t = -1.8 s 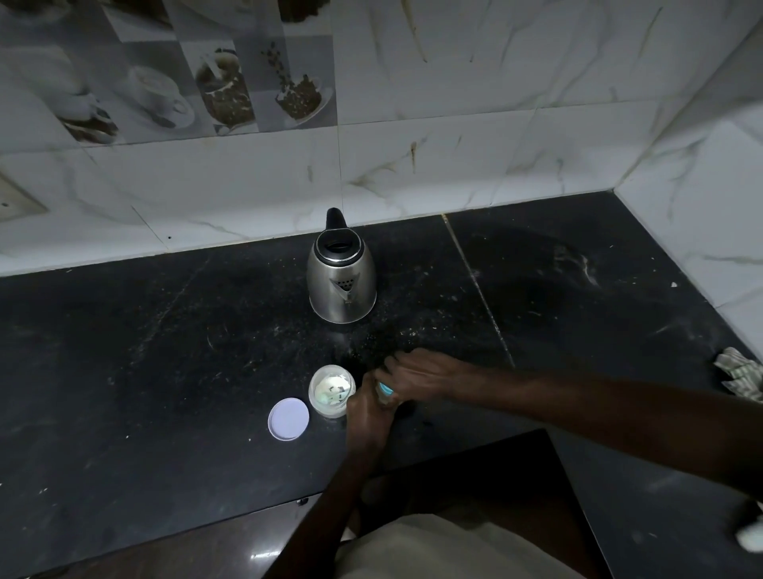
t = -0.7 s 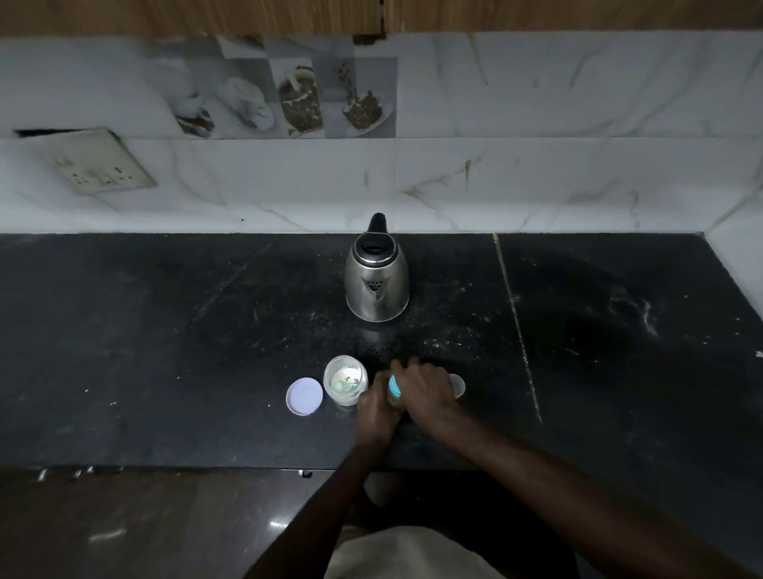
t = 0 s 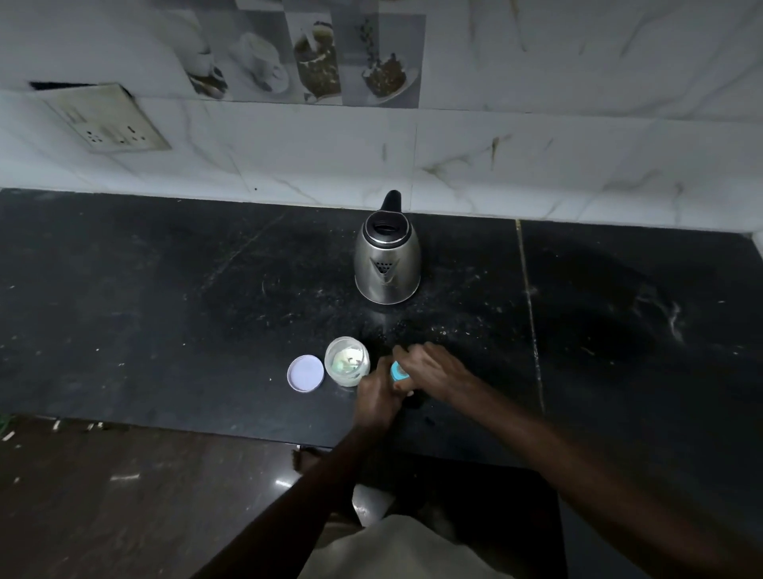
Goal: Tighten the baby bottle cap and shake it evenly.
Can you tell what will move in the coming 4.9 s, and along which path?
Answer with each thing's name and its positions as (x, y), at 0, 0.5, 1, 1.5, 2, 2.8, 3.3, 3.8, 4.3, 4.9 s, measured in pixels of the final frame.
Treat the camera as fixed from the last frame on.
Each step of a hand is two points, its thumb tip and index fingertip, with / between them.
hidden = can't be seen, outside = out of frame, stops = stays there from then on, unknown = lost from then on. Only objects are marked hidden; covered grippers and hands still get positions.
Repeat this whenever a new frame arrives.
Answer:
clear plastic bottle cap: (459, 374) (459, 374) (459, 374) (454, 369) (450, 363) (407, 366) (401, 369) stops
right hand: (411, 376)/(404, 354) (391, 384)/(391, 340) (388, 385)/(404, 377) (427, 389)/(441, 334) (446, 376)/(460, 356) (416, 386)/(398, 352) (414, 385)/(396, 355) (413, 380)/(398, 354) (412, 379)/(415, 366) (415, 372)/(410, 363)

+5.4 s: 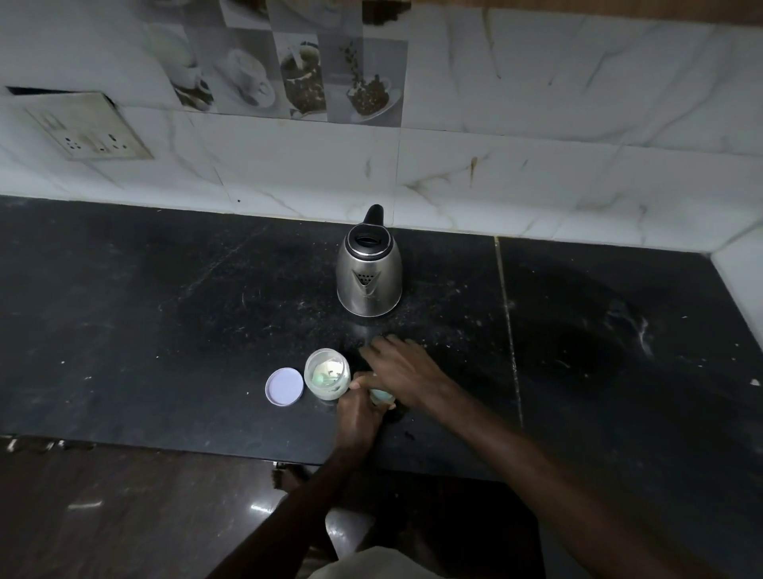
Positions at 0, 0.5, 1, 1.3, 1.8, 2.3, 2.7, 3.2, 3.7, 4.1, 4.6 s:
clear plastic bottle cap: (380, 393) (382, 386) (383, 380) (381, 379) (380, 381) (378, 383) (374, 382) (375, 384) (374, 377) hidden hidden
left hand: (391, 405)/(378, 386) (376, 390)/(371, 383) (393, 399)/(374, 381) (392, 401)/(375, 380) (393, 400)/(374, 381) (391, 397)/(372, 381) (387, 389)/(373, 383) stops
right hand: (353, 380)/(371, 356) (362, 372)/(361, 380) (388, 393)/(378, 375) (373, 387)/(396, 374) (389, 388)/(387, 375) (391, 382)/(390, 375) (384, 368)/(386, 367) (386, 374)/(385, 369) (379, 380)/(387, 371) (362, 379)/(384, 343) (348, 397)/(366, 341)

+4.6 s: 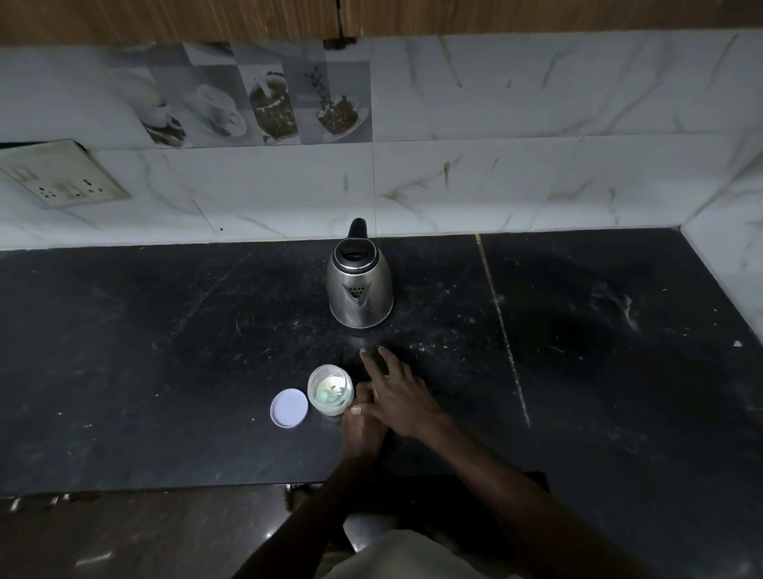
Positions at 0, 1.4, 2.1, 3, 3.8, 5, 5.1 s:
baby bottle with turquoise collar: hidden (394, 380) (401, 391) (414, 367) (403, 370) stops
clear plastic bottle cap: hidden (409, 344) (416, 345) (423, 325) (431, 351) (424, 345) (422, 344)
left hand: (390, 399)/(380, 389) (417, 406)/(416, 382) (420, 414)/(422, 398) (436, 395)/(432, 379) (414, 395)/(407, 373) (409, 388)/(393, 364) (407, 388)/(392, 364)
right hand: (354, 409)/(365, 352) (385, 363)/(389, 341) (378, 352)/(405, 279) (397, 335)/(394, 308) (426, 380)/(397, 350) (424, 377)/(403, 325) (424, 377)/(399, 325)

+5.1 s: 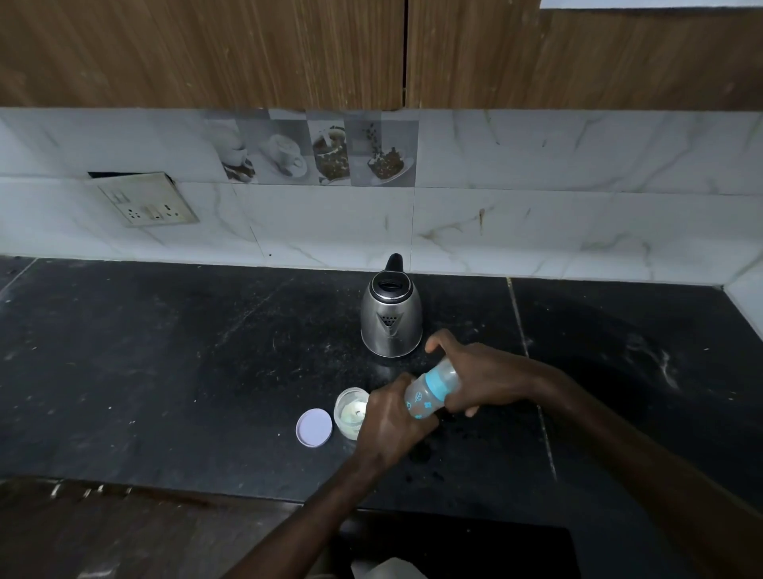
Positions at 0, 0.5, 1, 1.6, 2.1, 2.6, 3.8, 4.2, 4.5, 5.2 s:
baby bottle with turquoise collar: (427, 394) (423, 388) (421, 385) (420, 388) (461, 357) (409, 398) (460, 363) (473, 361) (477, 363) (439, 380)
clear plastic bottle cap: (449, 372) (446, 365) (434, 350) (440, 354) (498, 337) (433, 365) (499, 343) (518, 351) (521, 353) (466, 352)
left hand: (432, 415)/(418, 390) (442, 409)/(417, 387) (427, 433)/(418, 394) (415, 427)/(417, 385) (346, 371)/(382, 374) (369, 375)/(404, 374) (349, 384)/(386, 382) (352, 383)/(391, 381) (357, 380)/(395, 379) (370, 384)/(405, 386)
right hand: (450, 404)/(429, 353) (438, 408)/(430, 321) (412, 414)/(453, 341) (401, 407)/(452, 336) (432, 374)/(496, 328) (397, 411)/(441, 349) (444, 365)/(510, 327) (448, 365)/(515, 333) (452, 362)/(522, 330) (432, 377)/(482, 328)

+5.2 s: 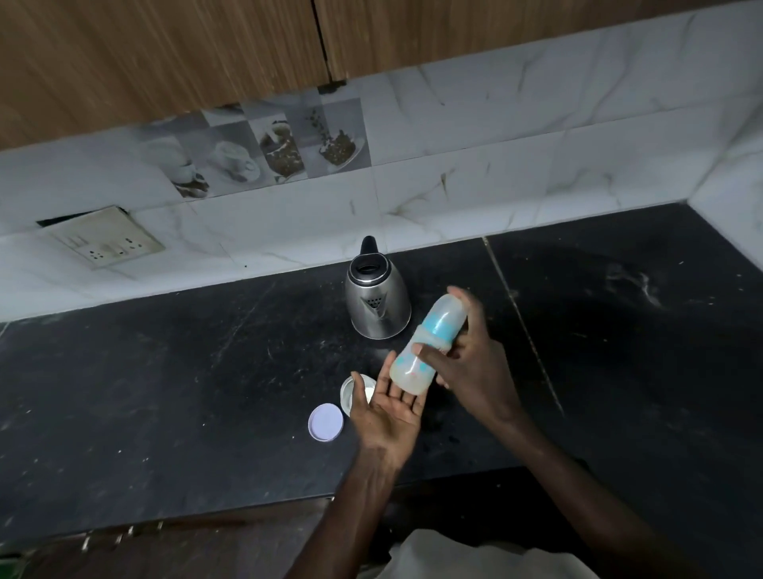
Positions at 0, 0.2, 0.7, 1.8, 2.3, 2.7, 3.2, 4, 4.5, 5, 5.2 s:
baby bottle with turquoise collar: (428, 345) (492, 309) (422, 353) (420, 337) (422, 332) (417, 343) (447, 321) (467, 312) (407, 371) (435, 339) (413, 372)
clear plastic bottle cap: (448, 313) (533, 298) (439, 318) (445, 308) (448, 304) (439, 312) (481, 302) (509, 295) (427, 337) (465, 311) (435, 338)
left hand: (367, 367)/(402, 361) (364, 367)/(400, 360) (362, 365)/(397, 359) (355, 358)/(390, 352) (360, 357)/(393, 353) (362, 354)/(398, 350) (360, 355)/(394, 349) (361, 346)/(396, 338) (349, 353)/(387, 343) (349, 375)/(384, 364) (354, 376)/(390, 368)
right hand: (421, 344)/(458, 286) (477, 302)/(535, 278) (413, 358)/(440, 295) (406, 338)/(445, 284) (408, 336)/(449, 284) (402, 350)/(434, 293) (430, 326)/(482, 280) (449, 310)/(511, 275) (396, 375)/(427, 315) (432, 333)/(471, 293) (405, 368)/(442, 313)

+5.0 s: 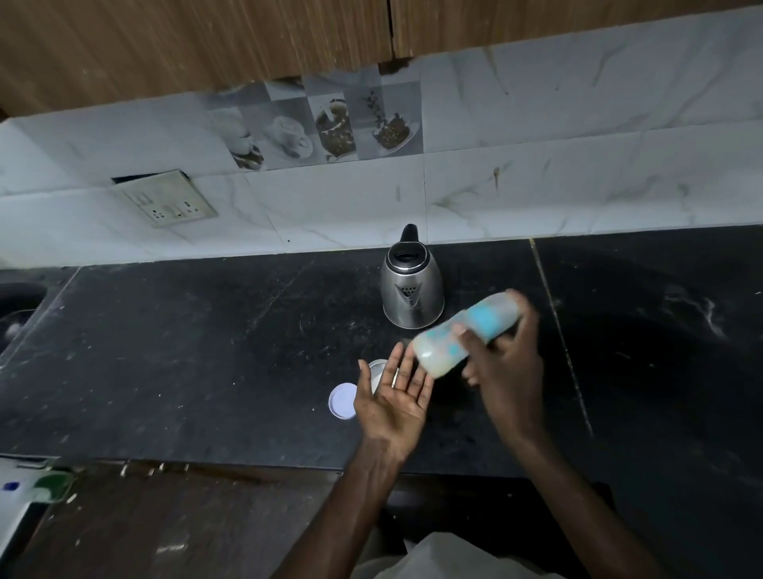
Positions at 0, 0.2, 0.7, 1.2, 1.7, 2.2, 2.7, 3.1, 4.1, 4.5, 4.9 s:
baby bottle with turquoise collar: (465, 334) (438, 364) (464, 340) (474, 332) (428, 378) (492, 317) (444, 357) (453, 341) (508, 297) (491, 319) (444, 353)
clear plastic bottle cap: (501, 310) (465, 333) (496, 313) (513, 316) (450, 347) (532, 297) (467, 325) (477, 311) (551, 273) (534, 295) (464, 320)
left hand: (373, 358)/(410, 352) (379, 360)/(416, 357) (380, 352)/(415, 349) (381, 351)/(416, 349) (390, 349)/(427, 350) (393, 347)/(428, 345) (393, 349)/(429, 348) (391, 342)/(427, 341) (393, 330)/(428, 326) (398, 333)/(434, 329) (389, 334)/(427, 330)
right hand: (463, 328)/(510, 293) (431, 359)/(476, 309) (454, 342)/(509, 288) (458, 331)/(517, 295) (418, 388)/(447, 322) (480, 319)/(545, 280) (435, 358)/(478, 296) (440, 343)/(480, 288) (490, 295)/(557, 260) (469, 317)/(534, 274) (432, 353)/(474, 292)

